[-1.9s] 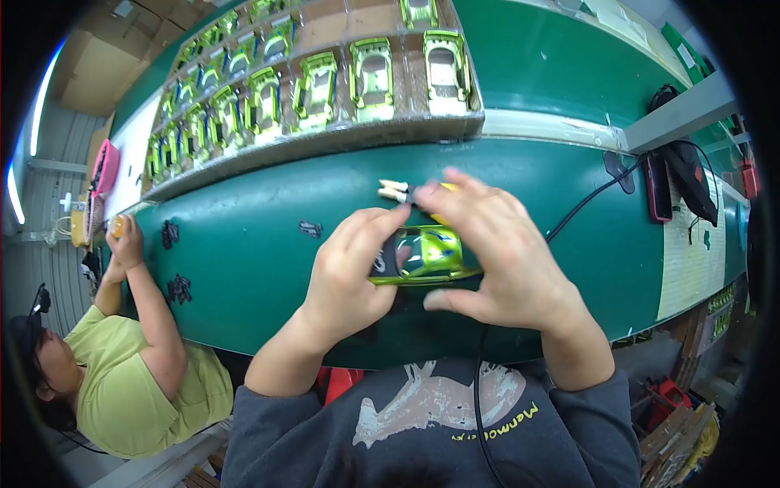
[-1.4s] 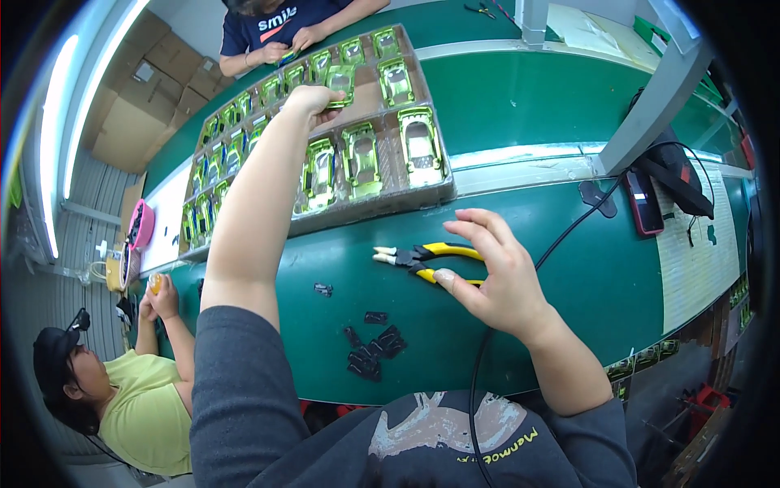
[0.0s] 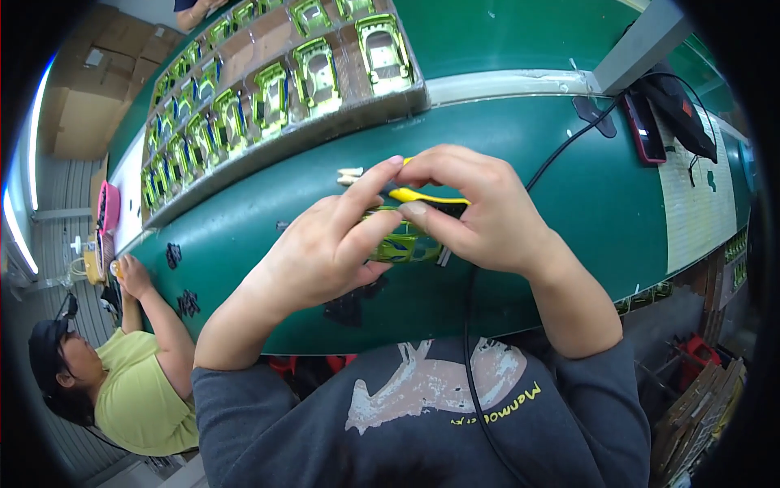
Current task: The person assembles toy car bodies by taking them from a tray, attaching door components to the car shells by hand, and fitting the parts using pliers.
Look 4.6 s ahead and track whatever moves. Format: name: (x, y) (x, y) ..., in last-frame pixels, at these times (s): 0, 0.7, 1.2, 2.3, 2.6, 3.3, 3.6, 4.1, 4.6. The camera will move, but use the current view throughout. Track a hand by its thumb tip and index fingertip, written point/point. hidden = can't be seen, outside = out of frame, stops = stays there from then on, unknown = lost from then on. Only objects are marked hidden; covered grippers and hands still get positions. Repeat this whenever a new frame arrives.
green toy car shell: (400, 242) (406, 268) (351, 206) (310, 192) (304, 192) (283, 168) (319, 178) (328, 194) (326, 196)
black plastic door panel: (348, 254) (348, 254) (348, 254) (348, 254) (348, 254) (356, 231) (334, 209) (342, 234) (344, 237)
left hand: (375, 262)/(389, 215) (404, 268)/(379, 250) (316, 187)/(322, 201) (271, 192)/(278, 201) (264, 198)/(271, 206) (233, 188)/(247, 196) (265, 191)/(281, 199) (286, 206)/(292, 215) (274, 205)/(287, 216)
right hand: (414, 200)/(414, 172) (429, 260)/(427, 246) (386, 241)/(386, 230) (330, 236)/(350, 228) (324, 237)/(345, 229) (363, 237)/(358, 226) (346, 206)/(354, 195) (352, 229)/(350, 220) (348, 248)/(347, 229)

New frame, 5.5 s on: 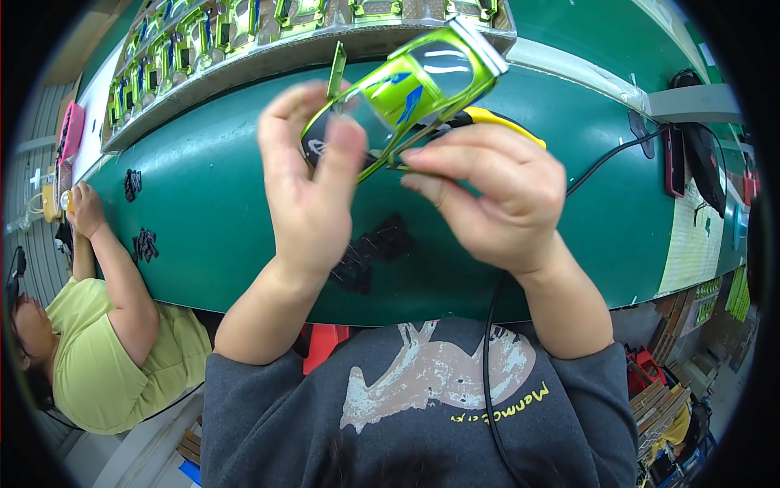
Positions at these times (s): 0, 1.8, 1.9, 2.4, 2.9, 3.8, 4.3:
green toy car shell: (396, 98) (402, 108) (344, 79) (196, 67) (370, 117) (452, 244) (457, 261)
black plastic door panel: (405, 165) (410, 176) (364, 151) (244, 108) (354, 206) (410, 281) (414, 306)
black plastic door panel: (294, 156) (294, 156) (292, 157) (283, 159) (327, 165) (466, 195) (463, 204)
left hand: (339, 115)/(329, 95) (373, 165)/(343, 87) (305, 125)/(272, 74) (215, 86)/(162, 78) (323, 133)/(284, 60) (409, 216)/(440, 131) (413, 243)/(447, 151)
right hand: (417, 177)/(415, 159) (417, 187)/(426, 179) (395, 186)/(391, 144) (296, 153)/(295, 139) (482, 136)/(479, 123) (483, 198)/(492, 187) (476, 209)/(494, 202)

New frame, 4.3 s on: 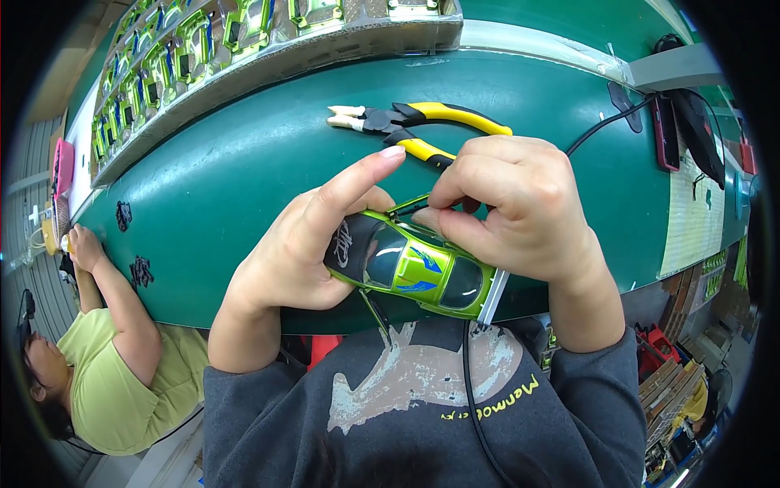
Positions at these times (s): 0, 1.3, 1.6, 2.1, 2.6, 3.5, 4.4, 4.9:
green toy car shell: (417, 267) (415, 293) (412, 290) (417, 286) (420, 282) (421, 286) (411, 320) (416, 304)
black plastic door panel: (378, 315) (367, 341) (363, 337) (373, 332) (378, 328) (380, 335) (361, 362) (376, 345)
black plastic door panel: (412, 209) (402, 223) (389, 222) (399, 220) (410, 215) (414, 223) (409, 235) (398, 231)
left hand: (378, 250)/(389, 155) (379, 264)/(370, 211) (374, 260)/(368, 208) (385, 262)/(381, 209) (386, 258)/(385, 201) (390, 277)/(392, 221) (365, 289)/(398, 257) (368, 296)/(403, 253)
right hand: (435, 210)/(449, 201) (422, 229)/(432, 214) (423, 228)/(419, 212) (432, 221)/(427, 204) (450, 221)/(434, 209) (442, 236)/(441, 228) (418, 249)/(419, 231) (420, 233)/(419, 219)

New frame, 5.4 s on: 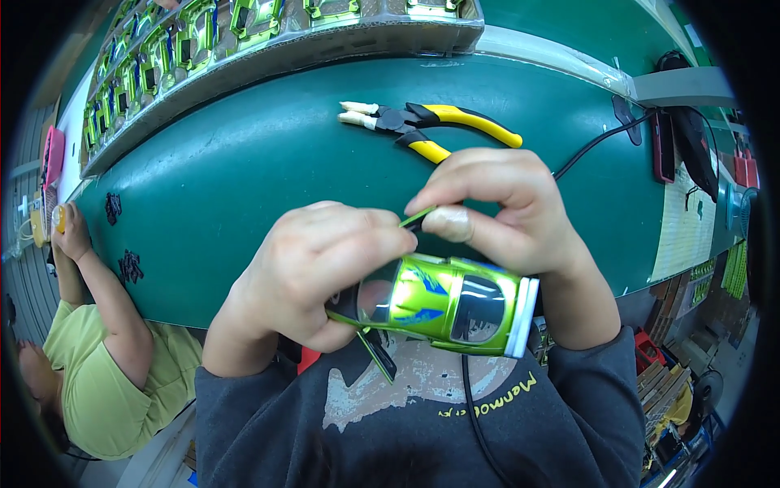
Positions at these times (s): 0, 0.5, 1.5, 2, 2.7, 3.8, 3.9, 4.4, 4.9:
green toy car shell: (423, 298) (373, 146) (365, 128) (429, 277) (421, 288) (427, 258) (419, 237) (411, 200) (433, 205)
black plastic door panel: (378, 354) (291, 158) (272, 181) (390, 319) (376, 327) (386, 306) (382, 293) (410, 254) hidden
black plastic door panel: (417, 222) (395, 206) (401, 174) (427, 204) (416, 212) (423, 203) hidden hidden hidden
left hand: (372, 299)/(403, 238) (326, 206)/(393, 177) (333, 204)/(373, 156) (388, 244)/(397, 171) (392, 250)/(391, 170) (385, 235)/(387, 138) (371, 222)/(361, 114) (371, 211)/(342, 105) (373, 219)/(395, 150)
right hand: (431, 221)/(424, 203) (424, 214)/(419, 192) (438, 175)/(435, 142) (443, 216)/(436, 188) (430, 217)/(434, 197) (450, 231)/(441, 194) (458, 288)/(434, 194) (419, 270)/(412, 160) (428, 248)/(420, 148)

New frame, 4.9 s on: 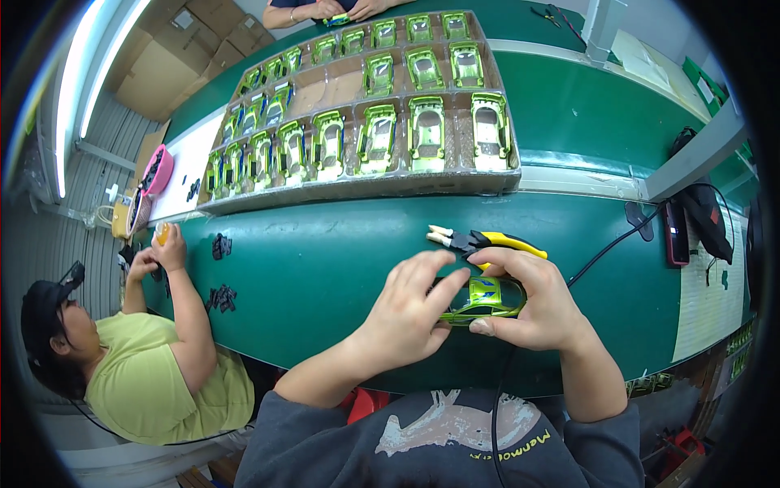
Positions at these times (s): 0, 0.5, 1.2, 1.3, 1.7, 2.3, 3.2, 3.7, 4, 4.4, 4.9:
green toy car shell: (481, 300) (315, 91) (347, 80) (347, 80) (347, 80) (347, 80) (347, 80) (347, 80) hidden hidden hidden
green toy car shell: (279, 102) (277, 102) (275, 101) (276, 100) (343, 105) (493, 321) (474, 315) (460, 265) (450, 256) (418, 237) (382, 213)
left hand: (440, 307)/(460, 261) (308, 94)/(305, 100) (280, 106)/(254, 110) (280, 106)/(254, 109) (332, 133)/(313, 93) (453, 338)/(495, 267) (453, 303)/(454, 281) (424, 248)/(435, 239) (401, 227)/(411, 218) (380, 219)/(386, 208) (341, 201)/(350, 194)
right hand: (475, 327)/(475, 260) (476, 298)/(499, 218) (478, 289)/(489, 246) (476, 290)/(487, 249) (493, 275)/(501, 246) (486, 308)/(478, 283) (476, 305)/(473, 292) (476, 304)/(481, 290) (457, 283)/(460, 269) (431, 286)/(450, 277) (419, 322)/(416, 307)

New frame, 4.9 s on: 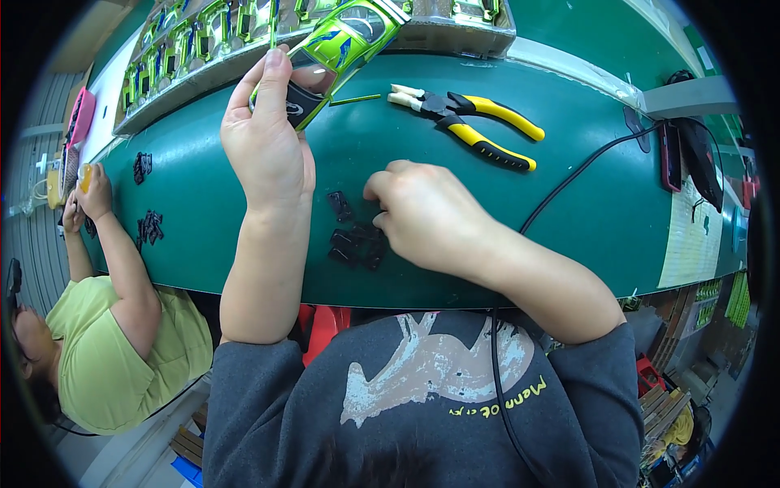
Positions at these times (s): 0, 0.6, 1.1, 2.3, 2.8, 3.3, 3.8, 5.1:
green toy car shell: (329, 55) (405, 96) (413, 106) (418, 114) (415, 111) (437, 95) (430, 98) (424, 98)
black plastic door panel: hidden (424, 133) (424, 152) (420, 163) (415, 163) (454, 152) (447, 161) (433, 159)
left hand: (270, 56)/(284, 49) (334, 83)/(353, 82) (352, 93)/(366, 81) (356, 100)/(370, 85) (343, 98)/(367, 90) (425, 163)/(437, 126) (414, 157)/(423, 142) (390, 122)/(375, 70)
right hand: (382, 214)/(376, 195) (447, 130)/(440, 124) (441, 144)/(433, 141) (432, 160)/(422, 154) (426, 172)/(430, 157) (457, 154)/(463, 144) (447, 171)/(459, 153) (425, 177)/(440, 145)

